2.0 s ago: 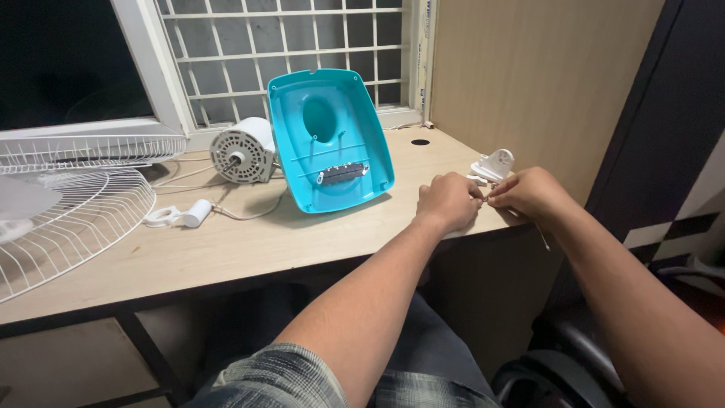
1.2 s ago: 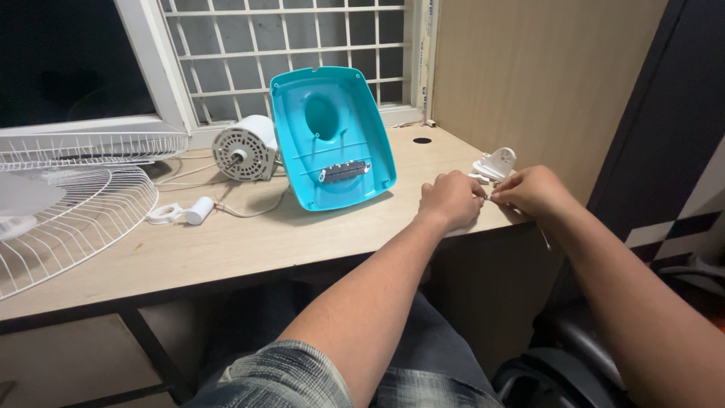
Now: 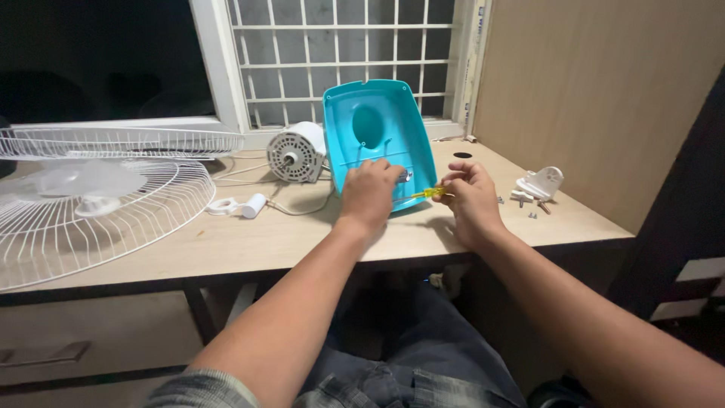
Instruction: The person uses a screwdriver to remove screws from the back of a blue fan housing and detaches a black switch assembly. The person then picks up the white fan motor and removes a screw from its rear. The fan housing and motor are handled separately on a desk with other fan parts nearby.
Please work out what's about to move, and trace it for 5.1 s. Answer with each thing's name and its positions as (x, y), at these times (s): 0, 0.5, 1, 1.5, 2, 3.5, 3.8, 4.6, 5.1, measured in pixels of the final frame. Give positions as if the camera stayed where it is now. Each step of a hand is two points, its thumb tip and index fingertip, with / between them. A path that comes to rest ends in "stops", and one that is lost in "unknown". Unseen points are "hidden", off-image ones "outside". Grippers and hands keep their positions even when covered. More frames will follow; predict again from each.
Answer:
blue plastic fan housing: (376, 145) (357, 146) stops
yellow screwdriver: (428, 193) (424, 179) (421, 175) (421, 178) (417, 181) stops
black switch assembly: (401, 176) (378, 180) stops
left hand: (392, 183)/(404, 175) (381, 190)/(383, 174) (386, 195)/(388, 178) (386, 197)/(385, 178) (385, 196)/(386, 179) stops
right hand: (450, 182)/(452, 167) (424, 180)/(430, 166) (428, 174)/(428, 159) (427, 177)/(430, 169) (420, 182)/(423, 172) stops

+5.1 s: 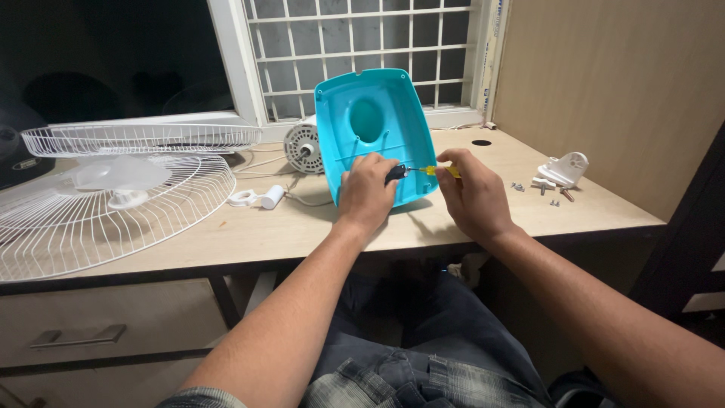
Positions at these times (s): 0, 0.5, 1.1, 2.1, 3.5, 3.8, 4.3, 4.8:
left hand: (397, 183)/(397, 165) (398, 183)/(398, 166) (397, 180)/(402, 165) (396, 183)/(403, 166) (395, 183)/(404, 166) (392, 183)/(408, 176) stops

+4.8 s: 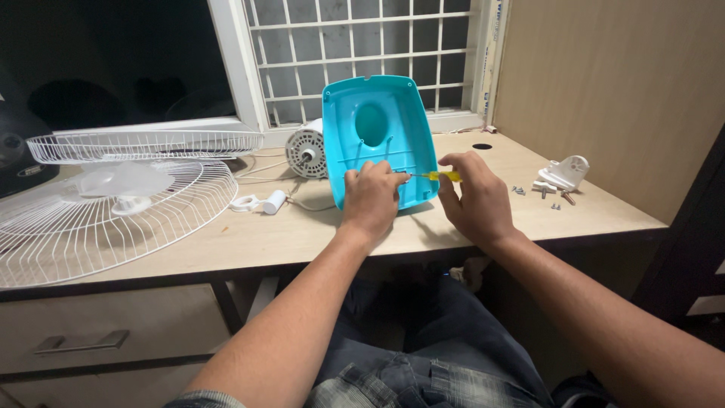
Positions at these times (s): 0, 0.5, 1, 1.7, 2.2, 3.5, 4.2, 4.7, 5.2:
yellow screwdriver: (436, 176) (437, 177) (435, 178) (436, 177) (436, 178) (438, 179) (444, 157) (436, 166) (432, 169)
right hand: (442, 178)/(445, 163) (442, 180)/(444, 162) (439, 177)/(444, 164) (440, 179)/(444, 166) (437, 178)/(443, 166) (442, 186)/(444, 164) (448, 171)/(448, 155) (440, 193)/(435, 169) (434, 199)/(428, 172)

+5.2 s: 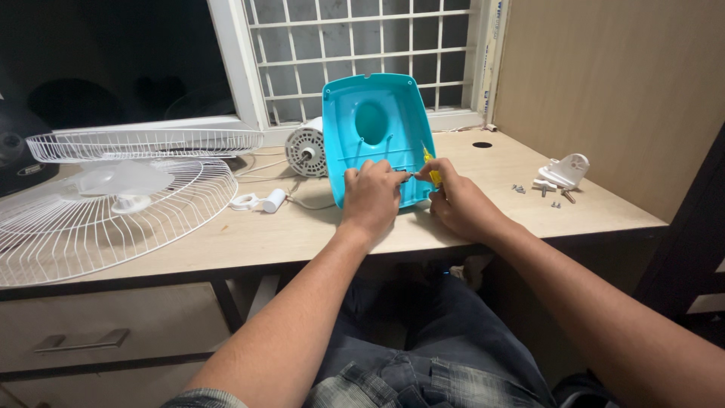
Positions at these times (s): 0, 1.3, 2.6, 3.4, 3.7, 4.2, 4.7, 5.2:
yellow screwdriver: (432, 167) (431, 164) (447, 161) (437, 170) (470, 165) (575, 180) (581, 186) (582, 186)
black switch assembly: (400, 173) (400, 172) hidden (380, 181) stops
small metal screw: hidden (415, 169) (436, 188) (432, 195) (465, 191) (568, 193) (575, 199) (572, 198)
left hand: (396, 187)/(410, 179) (401, 195)/(413, 175) (425, 196)/(428, 186) (427, 199)/(427, 197) (456, 194)/(454, 193) (550, 198)/(545, 199) (550, 208)/(545, 206) (551, 206)/(546, 204)
right hand: (434, 197)/(428, 170) (432, 202)/(425, 168) (439, 186)/(447, 169) (431, 195)/(432, 177) (464, 193)/(471, 172) (556, 200)/(571, 188) stops

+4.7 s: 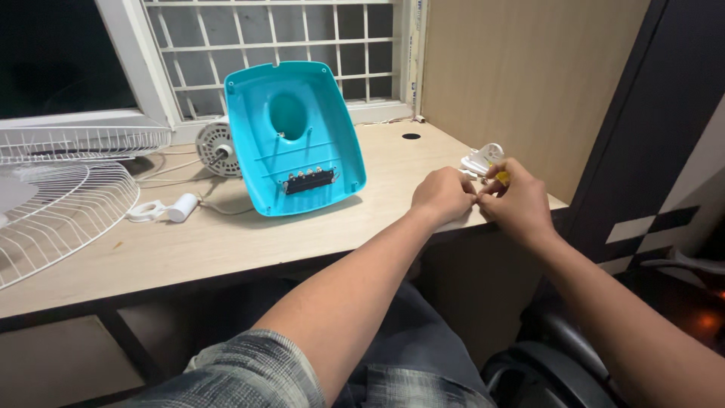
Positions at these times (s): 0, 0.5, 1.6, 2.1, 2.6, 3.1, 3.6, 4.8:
yellow screwdriver: (501, 177) (501, 177) (503, 178) (501, 180) (505, 163) (405, 141) (353, 182) (377, 160)
black switch assembly: (309, 180) (309, 180) (309, 180) (309, 180) (309, 180) (339, 178) (318, 180) (325, 178)
left hand: (476, 199)/(472, 197) (476, 198)/(472, 195) (463, 198)/(470, 196) (465, 197)/(471, 196) (463, 194)/(464, 184) (325, 192)/(330, 167) (294, 188)/(300, 174) (321, 192)/(313, 174)
right hand: (480, 197)/(490, 179) (480, 195)/(492, 178) (480, 194)/(493, 176) (489, 194)/(493, 178) (490, 180)/(496, 164) (393, 170)/(395, 154) (362, 210)/(357, 203) (374, 172)/(370, 152)

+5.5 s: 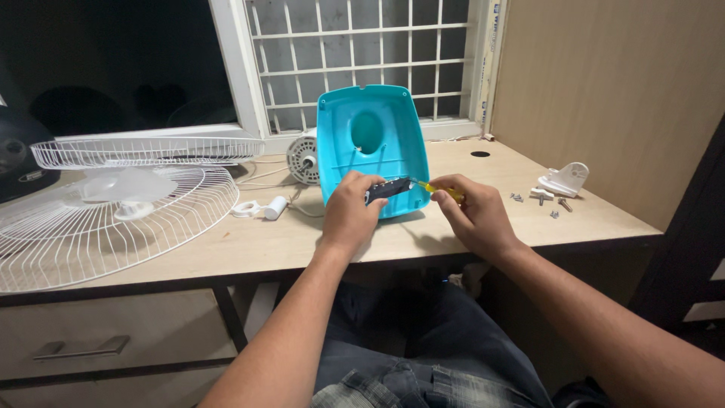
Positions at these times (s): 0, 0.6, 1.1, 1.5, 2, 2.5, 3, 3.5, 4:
yellow screwdriver: (438, 190) (441, 190) (443, 177) (441, 185) (442, 188) (446, 183) (397, 193) (291, 217) (277, 222)
black switch assembly: (389, 188) (389, 191) (399, 194) (405, 197) (409, 199) (413, 191) (360, 201) (262, 230) (253, 233)
left hand: (386, 200)/(382, 182) (386, 202)/(385, 184) (394, 205)/(394, 184) (399, 210)/(399, 188) (401, 212)/(406, 191) (392, 197)/(394, 183) (336, 209)/(333, 198) (231, 243)/(232, 228) (220, 243)/(223, 233)
right hand: (438, 193)/(432, 184) (447, 191)/(444, 186) (439, 187)/(437, 171) (429, 200)/(433, 185) (431, 207)/(434, 190) (433, 200)/(437, 182) (389, 207)/(388, 195) (289, 230)/(281, 221) (276, 233)/(270, 223)

